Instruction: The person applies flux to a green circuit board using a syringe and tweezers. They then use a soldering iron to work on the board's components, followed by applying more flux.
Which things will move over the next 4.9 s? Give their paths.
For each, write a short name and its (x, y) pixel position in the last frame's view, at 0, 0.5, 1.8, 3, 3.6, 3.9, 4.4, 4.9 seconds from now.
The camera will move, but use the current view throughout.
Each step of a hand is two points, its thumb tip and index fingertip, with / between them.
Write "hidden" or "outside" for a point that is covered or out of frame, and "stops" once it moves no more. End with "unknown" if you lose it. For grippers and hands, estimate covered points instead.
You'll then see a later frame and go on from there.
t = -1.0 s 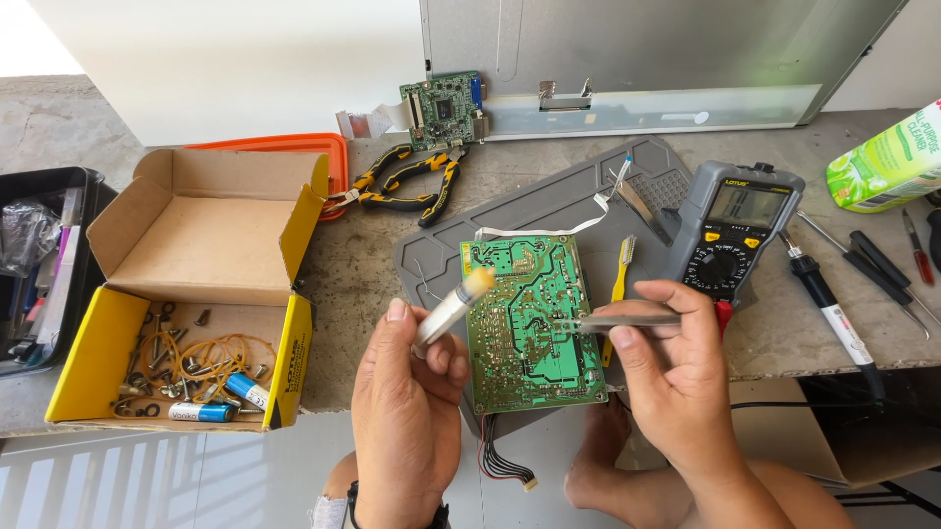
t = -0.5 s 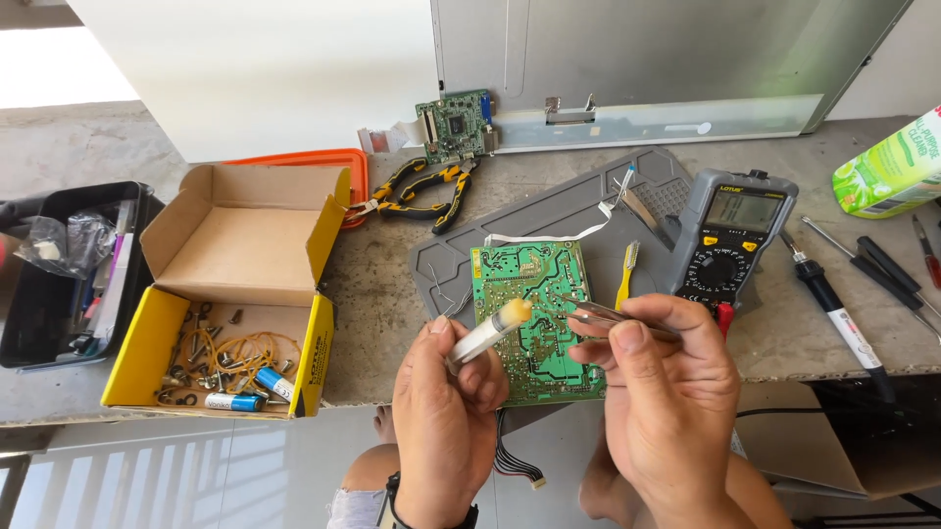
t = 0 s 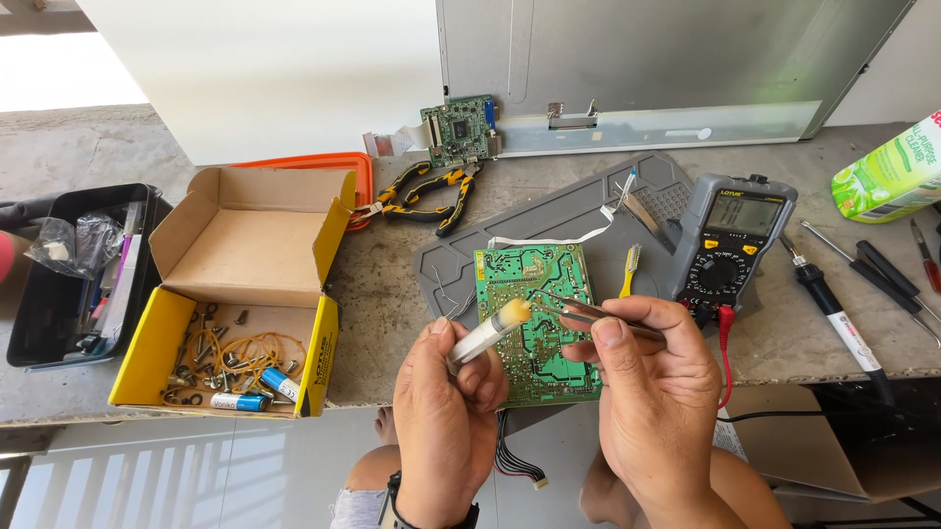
flux syringe with yellow tip: (485, 335) (486, 334) (440, 300) (448, 299) (453, 299) (467, 306) stops
metal tweezers: (595, 317) (596, 315) (646, 310) (613, 318) (614, 317) (625, 310) (609, 318) (609, 317)
left hand: (447, 326)/(460, 356) (448, 325)/(461, 355) (392, 314)/(419, 321) (400, 313)/(425, 318) (407, 311)/(432, 318) (422, 313)/(442, 329) stops
right hand: (610, 325)/(611, 311) (608, 322)/(607, 311) (653, 315)/(667, 296) (616, 324)/(616, 315) (619, 323)/(619, 315) (630, 317)/(630, 307) (616, 323)/(613, 314) (615, 323)/(612, 314)

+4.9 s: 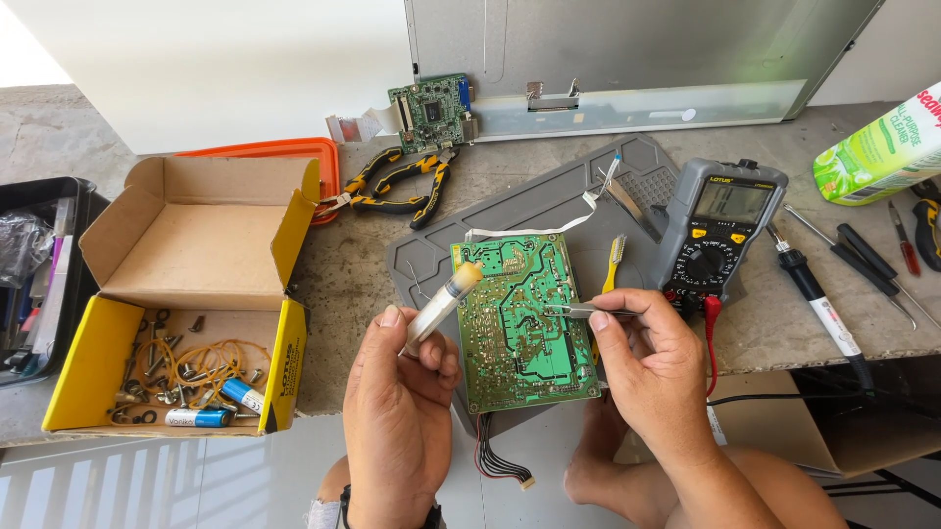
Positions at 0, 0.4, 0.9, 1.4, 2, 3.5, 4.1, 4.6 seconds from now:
flux syringe with yellow tip: (440, 306) (440, 307) (440, 307) (441, 306) (443, 305) (466, 336) stops
left hand: (393, 315)/(413, 333) (394, 314)/(414, 332) (395, 315)/(415, 333) (395, 314)/(415, 332) (395, 315)/(415, 331) (428, 339)/(433, 363) (425, 339)/(432, 358) (420, 332)/(431, 357)

